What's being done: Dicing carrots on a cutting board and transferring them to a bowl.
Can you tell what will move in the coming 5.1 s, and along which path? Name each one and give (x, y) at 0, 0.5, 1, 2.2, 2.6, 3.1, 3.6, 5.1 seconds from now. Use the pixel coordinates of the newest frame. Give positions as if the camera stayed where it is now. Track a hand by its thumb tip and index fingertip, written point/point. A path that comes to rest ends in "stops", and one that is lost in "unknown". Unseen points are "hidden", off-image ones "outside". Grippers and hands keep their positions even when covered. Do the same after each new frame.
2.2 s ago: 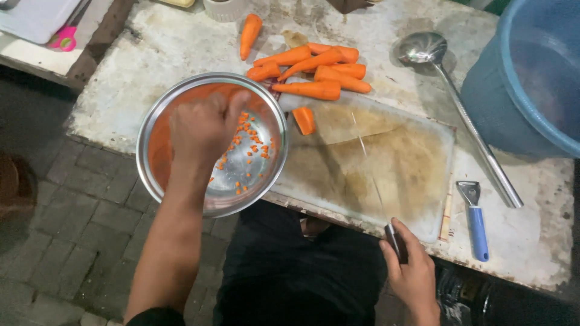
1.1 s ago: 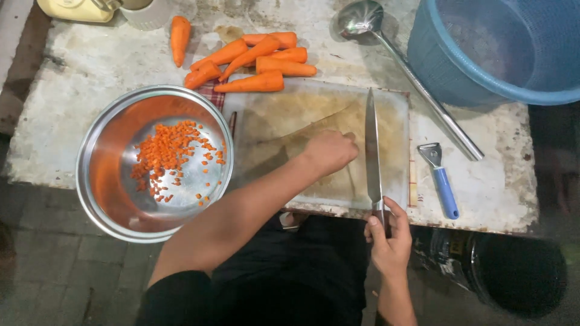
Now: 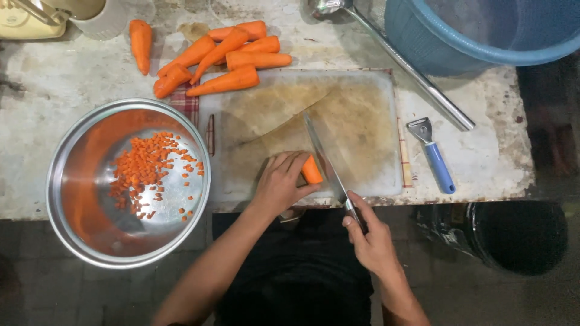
kitchen knife with dark handle: (332, 174) (321, 174) (322, 177) (318, 175) (316, 178) (314, 166) (319, 166) (327, 164)
short carrot piece: (310, 169) (310, 171) (311, 170) (311, 163) (310, 156) (313, 157) (311, 169) (312, 166)
left hand: (319, 187)/(309, 155) (322, 183)/(309, 159) (300, 180)/(312, 177) (315, 177)/(316, 172) (313, 171)/(316, 169) (315, 173)/(318, 168) (312, 179)/(316, 175) (308, 178)/(310, 175)
right hand: (348, 220)/(349, 194) (341, 224)/(339, 195) (338, 225)/(337, 196) (333, 223)/(340, 203) (334, 229)/(343, 212) (328, 209)/(336, 200) (335, 213)/(339, 205) (341, 212)/(346, 207)

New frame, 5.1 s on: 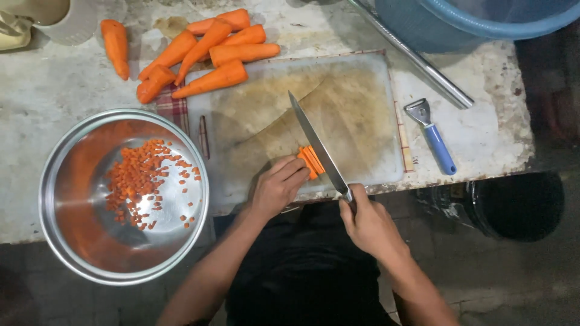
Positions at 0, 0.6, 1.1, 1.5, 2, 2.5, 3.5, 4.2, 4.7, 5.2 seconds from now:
kitchen knife with dark handle: (325, 158) (314, 170) (311, 166) (314, 163) (313, 169) (308, 163) (335, 152) (333, 149) (325, 146) (341, 154)
short carrot piece: (310, 162) (312, 160) (309, 156) (311, 161) (312, 161) (312, 158) (316, 166) (308, 152) (315, 156) (306, 151)
left hand: (307, 175)/(309, 171) (308, 175)/(311, 169) (306, 170)/(311, 165) (309, 174)/(310, 171) (307, 174)/(308, 172) (309, 172)/(310, 169) (309, 170)/(322, 154) (315, 165)/(307, 140) (312, 155)/(312, 152) (309, 161)/(304, 143)
right hand: (343, 207)/(347, 200) (337, 216)/(340, 206) (329, 212)/(338, 209) (330, 203)/(336, 198) (334, 214)/(336, 208) (329, 204)/(333, 200) (350, 198)/(354, 191) (354, 190)/(362, 176) (347, 187)/(359, 169) (352, 202)/(357, 182)

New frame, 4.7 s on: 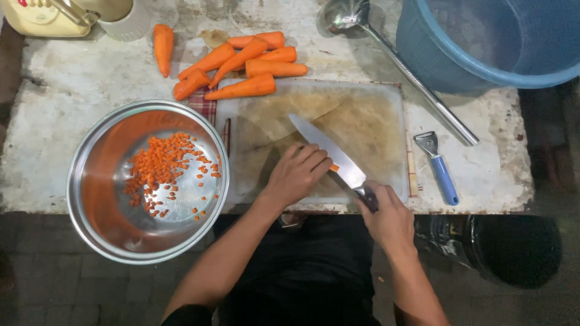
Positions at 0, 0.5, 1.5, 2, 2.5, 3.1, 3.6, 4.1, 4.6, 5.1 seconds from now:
kitchen knife with dark handle: (339, 161) (354, 169) (337, 183) (338, 177) (339, 172) (352, 166) (361, 172) (382, 146) (389, 120) (387, 124)
short carrot piece: (330, 167) (322, 162) (324, 168) stops
left hand: (327, 165)/(327, 163) (323, 172)/(321, 154) (321, 177)/(324, 161) (324, 177)/(327, 173) (325, 178)/(324, 175) (320, 166)/(321, 163) (291, 194)/(290, 199) (273, 222)/(273, 216) (321, 162)/(320, 162) (323, 160)/(317, 163)
right hand: (354, 202)/(368, 186) (359, 215)/(365, 198) (346, 224)/(347, 200) (351, 223)/(350, 203) (351, 219)/(356, 188) (363, 216)/(368, 190) (365, 223)/(372, 201) (374, 202)/(386, 181) (380, 175)/(393, 156) (378, 175)/(392, 157)

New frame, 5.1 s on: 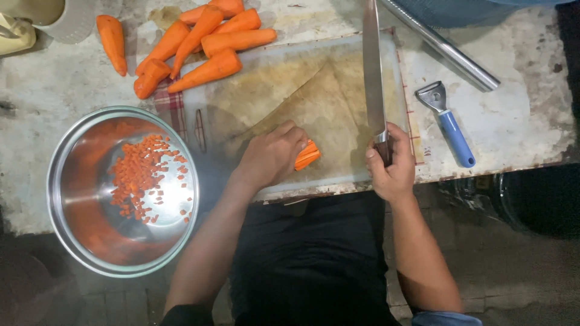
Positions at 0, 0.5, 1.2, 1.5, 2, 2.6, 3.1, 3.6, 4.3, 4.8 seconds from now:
kitchen knife with dark handle: (375, 87) (369, 85) (330, 148) (322, 164) (318, 164) (311, 149) (309, 142) (318, 164) (301, 140) (296, 141)
short carrot piece: (305, 155) (298, 156) (298, 156) (308, 151) (309, 148) (309, 145) (302, 156) (301, 141) (303, 139) (302, 156)
left hand: (304, 143)/(299, 146) (226, 251)/(223, 239) (284, 189)/(281, 186) (313, 161)/(311, 154) (310, 154)/(311, 146) (309, 151)/(311, 145) (308, 164)/(308, 156) (306, 161)/(306, 157) (307, 157)/(309, 154) (306, 170)/(300, 162)
right hand: (372, 149)/(385, 126) (368, 153)/(381, 131) (347, 202)/(349, 170) (343, 217)/(340, 185) (343, 226)/(339, 187) (336, 207)/(331, 173) (334, 194)/(327, 159) (345, 221)/(338, 183) (326, 190)/(317, 159) (326, 184)/(316, 149)

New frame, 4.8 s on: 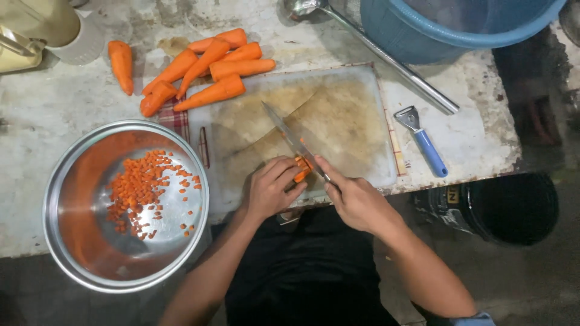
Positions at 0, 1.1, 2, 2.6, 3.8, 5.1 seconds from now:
kitchen knife with dark handle: (302, 151) (293, 145) (295, 149) (294, 154) (290, 146) (283, 144)
short carrot piece: (302, 168) (302, 166) (302, 154) (302, 165) stops
right hand: (329, 188)/(318, 158) (319, 186)/(308, 153) (318, 194)/(309, 161) (319, 194)/(308, 158) (315, 188)/(303, 151) (309, 184)/(297, 148)

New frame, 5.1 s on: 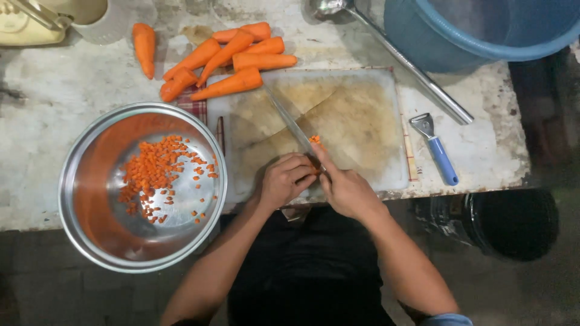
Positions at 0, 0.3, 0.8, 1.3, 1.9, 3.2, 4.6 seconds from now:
kitchen knife with dark handle: (302, 138) (308, 150) (308, 150) (301, 143) (306, 153) (314, 139) (370, 149)
short carrot piece: (314, 161) (316, 166) (316, 151) (317, 149) (315, 154) (318, 164) (333, 155)
left hand: (319, 172)/(316, 172) (319, 173)/(315, 170) (316, 170)/(313, 170) (316, 171)/(314, 169) (313, 173)/(310, 170) (312, 174)/(308, 172) (360, 174)/(326, 115)
right hand: (324, 179)/(314, 143) (329, 192)/(318, 153) (332, 199)/(323, 162) (325, 188)/(317, 153) (330, 200)/(319, 163) (345, 185)/(336, 153) (391, 193)/(409, 176)

